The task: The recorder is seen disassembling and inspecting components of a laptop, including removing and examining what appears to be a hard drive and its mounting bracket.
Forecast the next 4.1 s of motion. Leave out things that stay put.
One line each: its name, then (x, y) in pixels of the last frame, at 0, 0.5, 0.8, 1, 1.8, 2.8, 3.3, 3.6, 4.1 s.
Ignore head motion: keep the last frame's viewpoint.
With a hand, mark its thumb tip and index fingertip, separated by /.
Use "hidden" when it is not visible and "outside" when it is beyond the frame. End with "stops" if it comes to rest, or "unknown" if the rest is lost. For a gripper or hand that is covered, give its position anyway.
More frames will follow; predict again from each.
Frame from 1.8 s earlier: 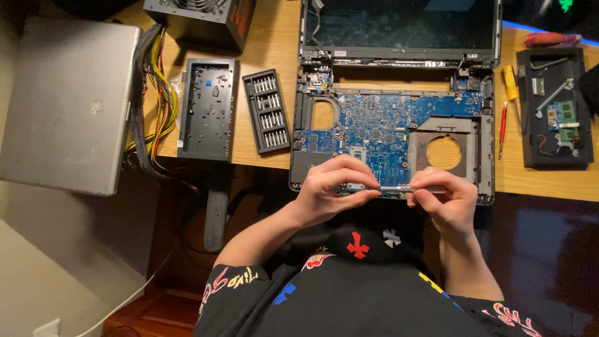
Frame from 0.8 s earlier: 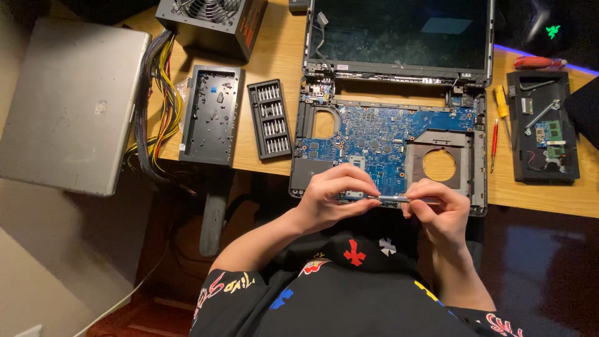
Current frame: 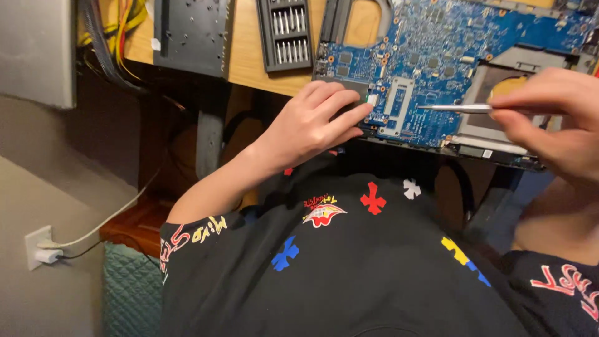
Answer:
silver precision screwdriver: (473, 109) (425, 118) (419, 120) (417, 119) hidden hidden hidden hidden (518, 116)
left hand: (356, 132)/(364, 107) (356, 142)/(370, 115) (356, 140)/(370, 114) (358, 141)/(369, 117) (363, 143)/(375, 117) (361, 134)/(376, 115) (361, 135)/(377, 116) (363, 134)/(376, 114) (370, 133)/(384, 108)
right hand: (498, 111)/(506, 101) (438, 128)/(441, 116) (432, 129)/(435, 117) (431, 128)/(434, 116) (406, 131)/(426, 117) (411, 122)/(426, 109) (414, 125)/(419, 116) (417, 124)/(429, 116) (534, 127)/(543, 121)

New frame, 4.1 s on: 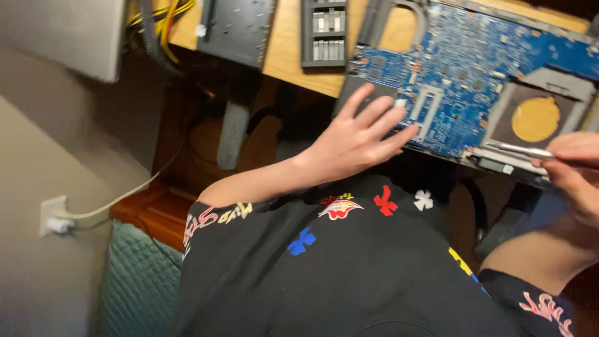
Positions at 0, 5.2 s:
silver precision screwdriver: (533, 152) (572, 128)
left hand: (394, 145)/(413, 123) outside/(236, 1)
right hand: (547, 164)/(557, 160) outside/(587, 143)

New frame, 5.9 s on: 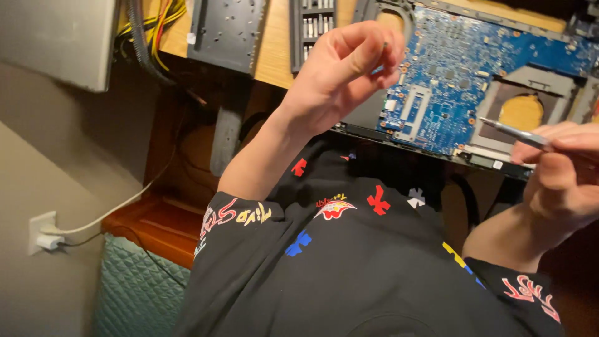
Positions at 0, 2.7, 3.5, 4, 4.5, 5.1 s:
silver precision screwdriver: (526, 137) (519, 114) (436, 141) (426, 133) (411, 130) (419, 132)
left hand: (370, 44)/(380, 73) (262, 47)/(271, 54) (390, 107)/(395, 114) (388, 109)/(389, 109) (366, 115)/(368, 106) (381, 129)/(386, 115)
right hand: (558, 158)/(558, 148) (543, 134)/(537, 127) (456, 145)/(461, 137) (440, 141)/(452, 136) (426, 135)/(438, 133) (438, 136)/(449, 132)

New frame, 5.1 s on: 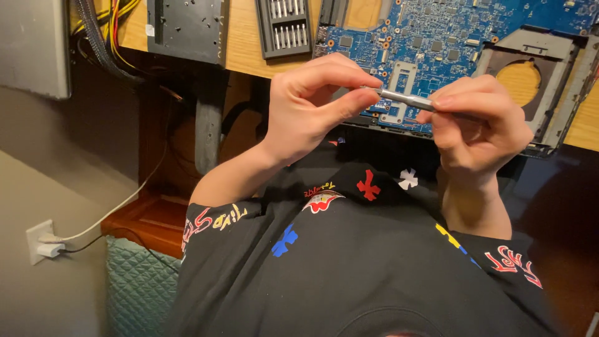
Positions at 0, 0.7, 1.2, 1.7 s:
silver precision screwdriver: (414, 101) (453, 98) (397, 107) (387, 108)
left hand: (370, 100)/(375, 84) (352, 119)/(353, 102) (348, 131)/(358, 104) (349, 130)/(360, 105)
right hand: (436, 103)/(448, 98) (482, 108)/(490, 97) (412, 120)/(416, 109) (406, 125)/(408, 111)

